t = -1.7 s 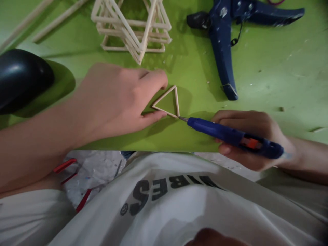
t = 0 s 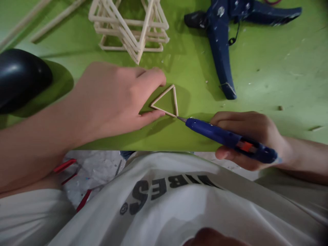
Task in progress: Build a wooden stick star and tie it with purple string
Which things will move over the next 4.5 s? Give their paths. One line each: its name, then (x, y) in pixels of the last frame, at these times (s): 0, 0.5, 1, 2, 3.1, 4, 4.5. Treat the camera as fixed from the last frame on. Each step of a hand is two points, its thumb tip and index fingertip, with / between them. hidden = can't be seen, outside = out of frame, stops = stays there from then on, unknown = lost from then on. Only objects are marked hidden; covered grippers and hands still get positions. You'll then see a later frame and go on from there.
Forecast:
blue hot glue gun: (230, 139) (231, 139) (230, 139) (233, 135) (240, 131) (237, 130) (246, 123)
right hand: (210, 157)/(227, 146) (211, 156)/(228, 146) (211, 157)/(225, 144) (213, 156)/(222, 142) (221, 154)/(229, 145) (213, 147)/(231, 143) unknown

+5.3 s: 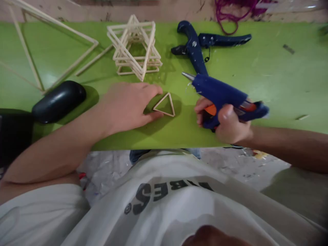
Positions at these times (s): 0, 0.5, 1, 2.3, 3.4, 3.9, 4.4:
blue hot glue gun: (228, 97) (219, 75) (212, 84) (213, 83) (211, 83) stops
left hand: (162, 112)/(157, 96) (157, 115)/(157, 99) stops
right hand: (220, 107)/(199, 111) (220, 78)/(192, 96) (203, 90)/(189, 96) (209, 74)/(192, 103) (204, 77)/(199, 106) (201, 77)/(204, 104) (199, 79)/(205, 107)

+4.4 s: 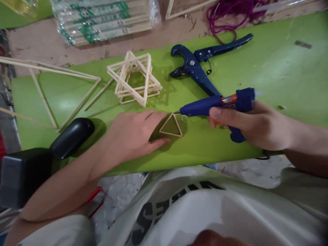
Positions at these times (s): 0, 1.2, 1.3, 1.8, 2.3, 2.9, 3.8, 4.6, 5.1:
blue hot glue gun: (218, 105) (218, 106) (218, 105) (218, 105) (217, 105) (218, 104) (218, 103) (233, 99) hidden
right hand: (205, 109)/(215, 127) (205, 110)/(217, 128) (206, 110)/(217, 128) (206, 108)/(217, 127) (206, 110)/(218, 128) (205, 109)/(219, 127) (206, 109)/(215, 126) (224, 100)/(215, 121) unknown

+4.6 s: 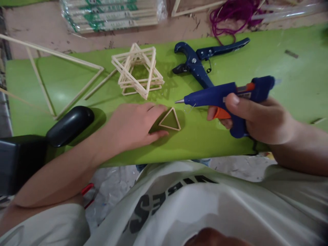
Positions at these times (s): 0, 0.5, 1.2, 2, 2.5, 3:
blue hot glue gun: (230, 94) hidden hidden (236, 90) (216, 114) (203, 130)
left hand: (162, 128)/(163, 110) (162, 126)/(159, 109) (157, 124)/(152, 118) (147, 122)/(146, 124) (147, 126)/(135, 126) (149, 129)/(135, 126)

